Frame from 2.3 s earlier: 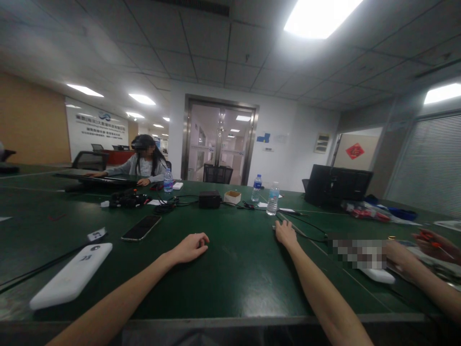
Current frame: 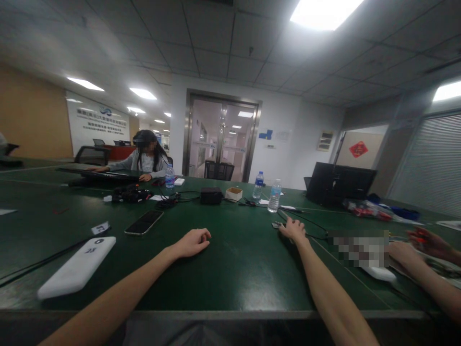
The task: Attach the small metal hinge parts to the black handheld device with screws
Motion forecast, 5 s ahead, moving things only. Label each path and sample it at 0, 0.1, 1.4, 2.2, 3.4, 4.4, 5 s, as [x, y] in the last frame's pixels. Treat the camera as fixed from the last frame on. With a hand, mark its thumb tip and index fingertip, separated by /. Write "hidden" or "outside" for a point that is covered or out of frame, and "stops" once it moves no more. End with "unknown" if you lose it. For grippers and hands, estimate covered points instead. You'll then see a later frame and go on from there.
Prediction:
right hand: [279, 227]/[288, 220] [280, 225]/[293, 225] [279, 225]/[290, 225] [279, 225]/[291, 225] [279, 225]/[292, 225] [284, 232]/[288, 231] [280, 230]/[287, 228]

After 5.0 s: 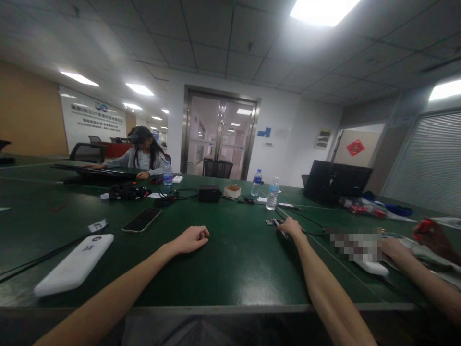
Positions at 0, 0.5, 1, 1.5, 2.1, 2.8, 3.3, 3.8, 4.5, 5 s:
black and silver handheld device: [282, 230] [278, 226] [279, 221] [279, 217] [281, 220] [262, 222] [223, 253] [210, 255] stops
pile of small metal hinge parts and screws: [269, 222] [269, 222] [269, 222] [269, 222] [269, 222] [269, 222] [269, 222] [269, 222] [261, 221] [241, 228]
left hand: [208, 240]/[208, 238] [208, 240]/[209, 238] [208, 240]/[208, 238] [208, 240]/[209, 238] [208, 240]/[209, 238] [208, 240]/[209, 237] [212, 241]/[216, 237] stops
right hand: [278, 227]/[284, 225] [277, 226]/[282, 226] [282, 226]/[284, 218] [280, 222]/[284, 217] [283, 214]/[281, 225] [261, 221]/[265, 222] [235, 224]/[236, 231] [275, 222]/[282, 219] [263, 219]/[270, 216] [239, 231]/[239, 225]

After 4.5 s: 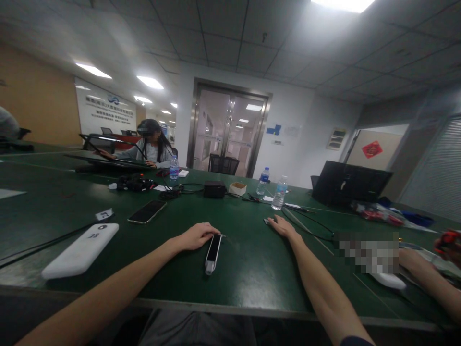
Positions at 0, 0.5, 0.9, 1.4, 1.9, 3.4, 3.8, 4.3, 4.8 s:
pile of small metal hinge parts and screws: [267, 221] [246, 227] [243, 236] stops
right hand: [269, 219]/[275, 216] [243, 230]/[244, 223] [259, 218]/[267, 216] [249, 216]/[248, 213] [263, 233]/[255, 231] [235, 234]/[230, 235] stops

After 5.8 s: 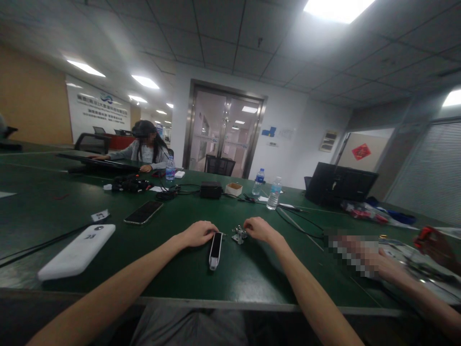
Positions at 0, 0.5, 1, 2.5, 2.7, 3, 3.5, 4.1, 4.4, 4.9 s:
right hand: [249, 229]/[245, 230] [249, 232]/[245, 232] [248, 233]/[246, 231] [245, 235]/[249, 237] [245, 234]/[250, 238] [248, 234]/[248, 232] [246, 233]/[248, 234] [231, 236]/[229, 235] stops

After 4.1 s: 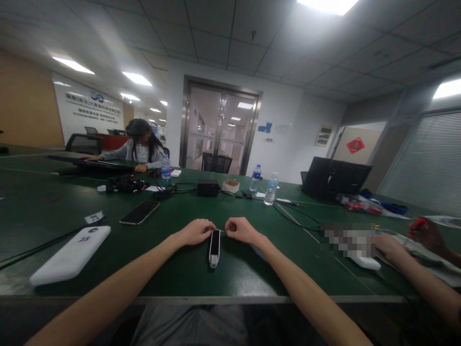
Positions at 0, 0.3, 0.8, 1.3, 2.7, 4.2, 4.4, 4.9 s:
right hand: [229, 233]/[227, 232] [229, 234]/[226, 232] [227, 234]/[224, 233] [223, 234]/[220, 231] [243, 224]/[239, 226] [226, 235]/[223, 232] [225, 234]/[224, 232] [222, 235]/[220, 229]

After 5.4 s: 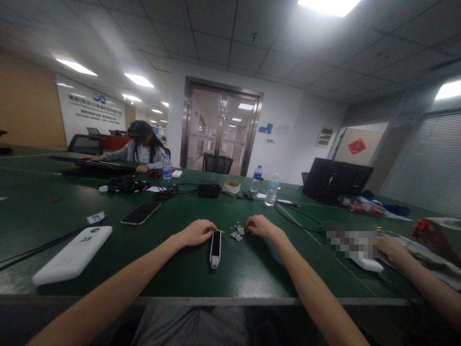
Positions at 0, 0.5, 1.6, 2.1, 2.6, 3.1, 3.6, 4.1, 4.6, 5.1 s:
right hand: [251, 228]/[247, 227] [255, 232]/[250, 231] [251, 232]/[252, 233] [252, 225]/[248, 225] [251, 230]/[247, 229] [240, 223]/[239, 226] [228, 231]/[228, 232] [230, 235]/[228, 235] [227, 234]/[227, 234] [227, 233]/[227, 233]

